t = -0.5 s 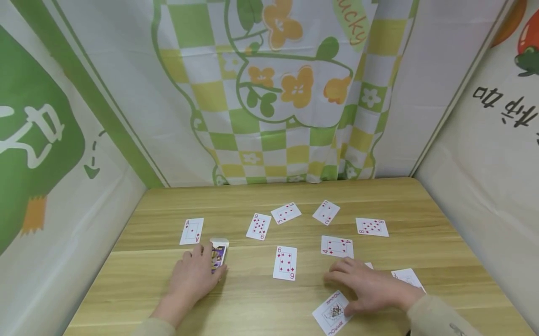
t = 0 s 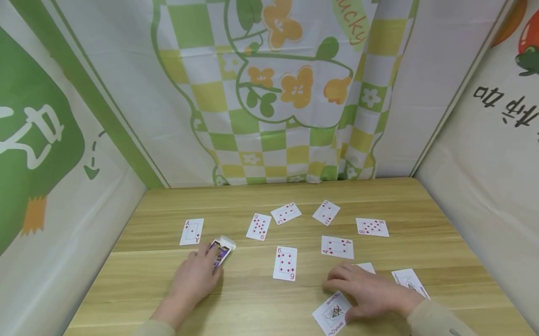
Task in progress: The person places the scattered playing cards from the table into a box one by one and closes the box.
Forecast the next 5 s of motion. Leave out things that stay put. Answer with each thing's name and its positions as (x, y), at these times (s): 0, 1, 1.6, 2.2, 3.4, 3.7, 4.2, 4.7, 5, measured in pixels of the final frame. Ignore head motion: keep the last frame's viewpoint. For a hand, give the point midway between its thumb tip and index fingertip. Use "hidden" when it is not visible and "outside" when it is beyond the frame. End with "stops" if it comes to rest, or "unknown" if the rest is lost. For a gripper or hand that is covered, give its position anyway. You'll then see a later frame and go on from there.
purple playing card box: (215, 258) (245, 233) (254, 226) (254, 226) (252, 228) (252, 229) (253, 230) (254, 232) (257, 233)
red joker card: (334, 314) (333, 312) (332, 310) (332, 308) (335, 300) (334, 296) (333, 285) (334, 268) (334, 256)
left hand: (214, 254) (239, 240) (248, 234) (247, 235) (246, 236) (246, 237) stops
right hand: (326, 299) (326, 300) (326, 301) (328, 301) (329, 288) (329, 282) (331, 274) (332, 257) (334, 248)

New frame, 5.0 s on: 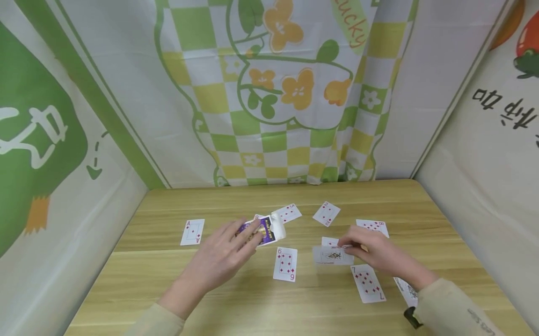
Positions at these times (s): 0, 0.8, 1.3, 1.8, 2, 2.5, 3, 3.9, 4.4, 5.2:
purple playing card box: (258, 232) (264, 237) (270, 237) (273, 238) (274, 238) (274, 241) (277, 242) (280, 245) stops
red joker card: (334, 256) (327, 239) (320, 234) (314, 235) (313, 237) (313, 241) (310, 242) (305, 244) stops
left hand: (250, 238) (257, 241) (261, 242) (264, 243) (265, 243) (263, 244) (266, 245) (269, 248) stops
right hand: (334, 248) (331, 234) (324, 231) (319, 230) (319, 231) (315, 233) (311, 231) (306, 234) (305, 234) (300, 239)

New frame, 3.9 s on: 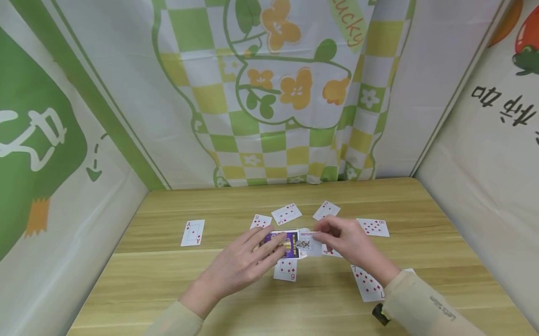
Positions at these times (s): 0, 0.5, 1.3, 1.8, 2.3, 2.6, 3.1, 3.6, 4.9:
purple playing card box: (280, 245) (280, 243) (281, 244) (282, 246) (282, 246) (278, 241) (271, 235) (265, 234) (265, 236)
left hand: (269, 248) (270, 247) (270, 247) (271, 249) (270, 249) (267, 245) (260, 241) (255, 241) (256, 243)
right hand: (305, 234) (304, 233) (299, 238) (295, 242) (297, 242) (304, 238) (328, 251) (344, 272) (354, 279)

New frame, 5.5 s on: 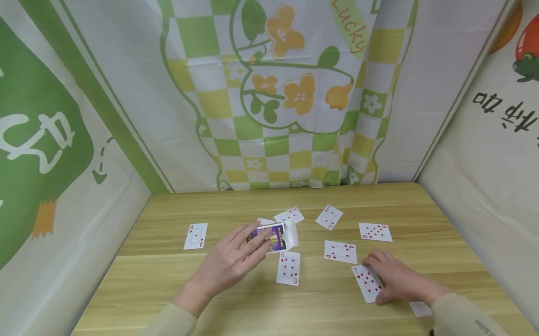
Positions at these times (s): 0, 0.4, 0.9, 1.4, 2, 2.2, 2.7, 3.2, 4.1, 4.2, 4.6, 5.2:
seven of diamonds card: (370, 283) (370, 283) (369, 282) (371, 280) (371, 277) (371, 274) (365, 266) (354, 256) (339, 243) (336, 239) (330, 233) (321, 236)
right hand: (358, 279) (359, 279) (358, 279) (356, 274) (356, 262) (357, 258) (359, 251) (355, 243) (347, 235) (345, 233) (340, 231) (332, 236)

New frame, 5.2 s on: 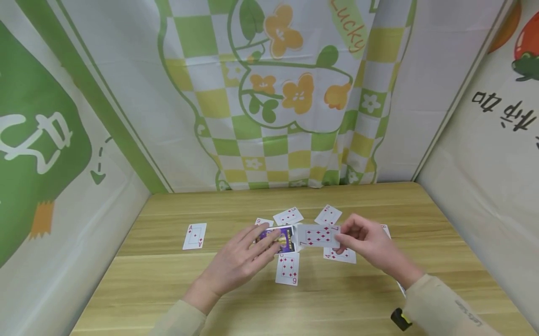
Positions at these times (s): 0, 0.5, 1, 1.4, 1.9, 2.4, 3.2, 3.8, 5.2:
seven of diamonds card: (319, 236) (317, 238) (313, 240) (309, 240) (304, 239) (301, 239) (301, 240) (301, 239) hidden
right hand: (330, 235) (327, 237) (323, 239) (318, 238) (312, 238) (308, 239) (304, 241) (303, 242) (298, 247)

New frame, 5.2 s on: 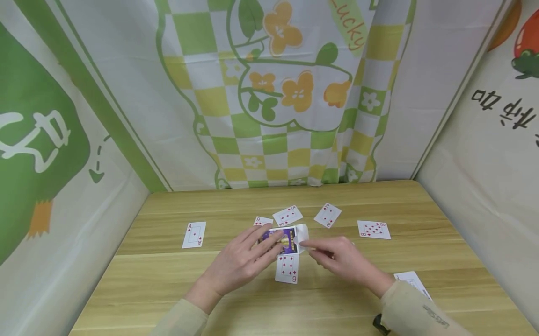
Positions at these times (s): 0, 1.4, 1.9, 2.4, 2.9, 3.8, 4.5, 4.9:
black joker card: (414, 290) (414, 290) (414, 290) (411, 289) (406, 284) (406, 280) (401, 274) (388, 269)
right hand: (298, 246) (376, 272) (383, 278) (383, 277) (384, 278) (382, 269) (381, 258) (375, 255)

